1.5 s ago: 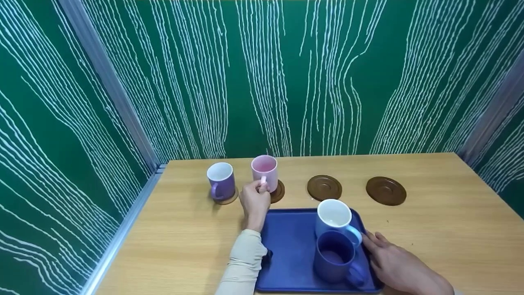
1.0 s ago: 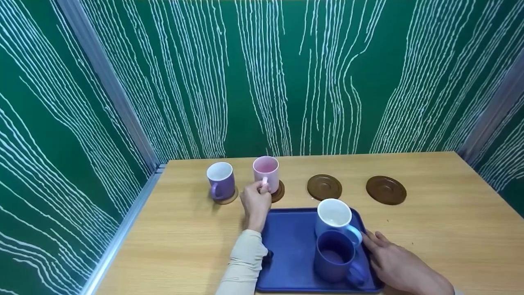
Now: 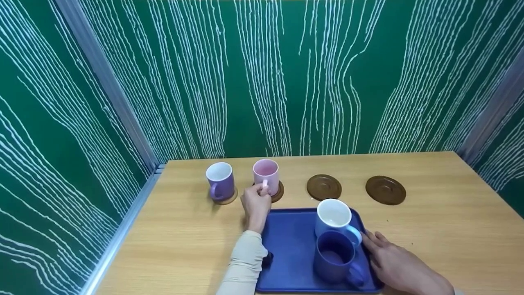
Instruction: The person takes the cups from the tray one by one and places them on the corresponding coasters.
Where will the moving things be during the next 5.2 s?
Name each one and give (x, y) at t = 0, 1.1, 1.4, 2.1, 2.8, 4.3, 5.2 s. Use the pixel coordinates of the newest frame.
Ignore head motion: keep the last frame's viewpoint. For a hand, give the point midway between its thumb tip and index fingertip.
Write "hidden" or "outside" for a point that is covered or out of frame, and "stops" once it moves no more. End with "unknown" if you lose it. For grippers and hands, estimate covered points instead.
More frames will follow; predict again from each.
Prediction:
left hand: (279, 190) (279, 191) (279, 190) (273, 182) (268, 174) (288, 185) (273, 214)

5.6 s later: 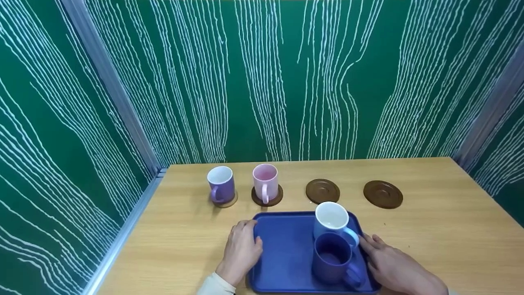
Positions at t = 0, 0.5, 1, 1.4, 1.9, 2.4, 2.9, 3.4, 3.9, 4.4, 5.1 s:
left hand: (268, 228) (267, 235) (266, 237) stops
right hand: (365, 246) (365, 247) (364, 247) (364, 254) (366, 244) (369, 245) (372, 230) (363, 229) (359, 235) (358, 238) (359, 240)

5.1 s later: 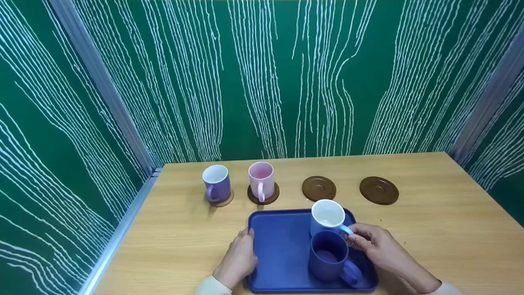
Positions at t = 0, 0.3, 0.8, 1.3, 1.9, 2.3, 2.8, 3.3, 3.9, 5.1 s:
light blue mug: (327, 220) (327, 219) (327, 220) (328, 219) (337, 208) (341, 196) (339, 180) (334, 168) (328, 168) (321, 176)
right hand: (356, 237) (356, 237) (356, 237) (357, 236) (365, 226) (367, 213) (360, 197) (353, 181) (343, 178) (334, 187)

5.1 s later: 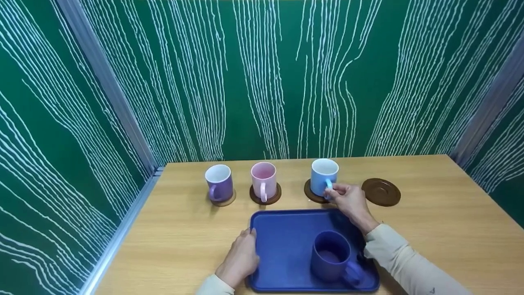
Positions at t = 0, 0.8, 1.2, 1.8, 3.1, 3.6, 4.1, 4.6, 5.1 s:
right hand: (336, 188) (333, 190) (332, 191) (332, 191) (347, 184) (353, 199) (364, 230) (371, 259) (368, 265)

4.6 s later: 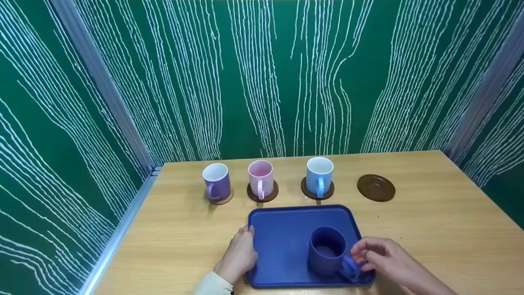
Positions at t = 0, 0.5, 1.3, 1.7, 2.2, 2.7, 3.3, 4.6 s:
dark blue mug: (327, 251) (327, 251) (327, 251) (327, 251) (327, 251) (327, 250) (326, 249) (325, 240)
right hand: (366, 253) (363, 258) (359, 264) (360, 266) (359, 267) (360, 265) (361, 264) (361, 252)

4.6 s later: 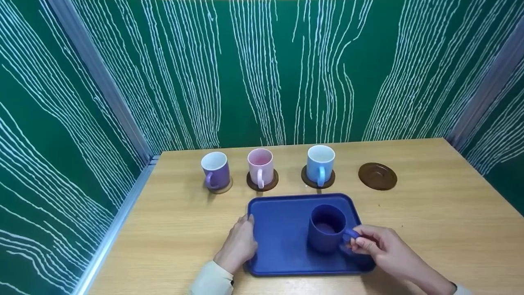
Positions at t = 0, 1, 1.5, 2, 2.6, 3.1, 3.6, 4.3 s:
dark blue mug: (327, 229) (357, 164) (375, 150) (381, 153) (382, 161) stops
right hand: (363, 241) (388, 180) (397, 164) (401, 164) (399, 171) stops

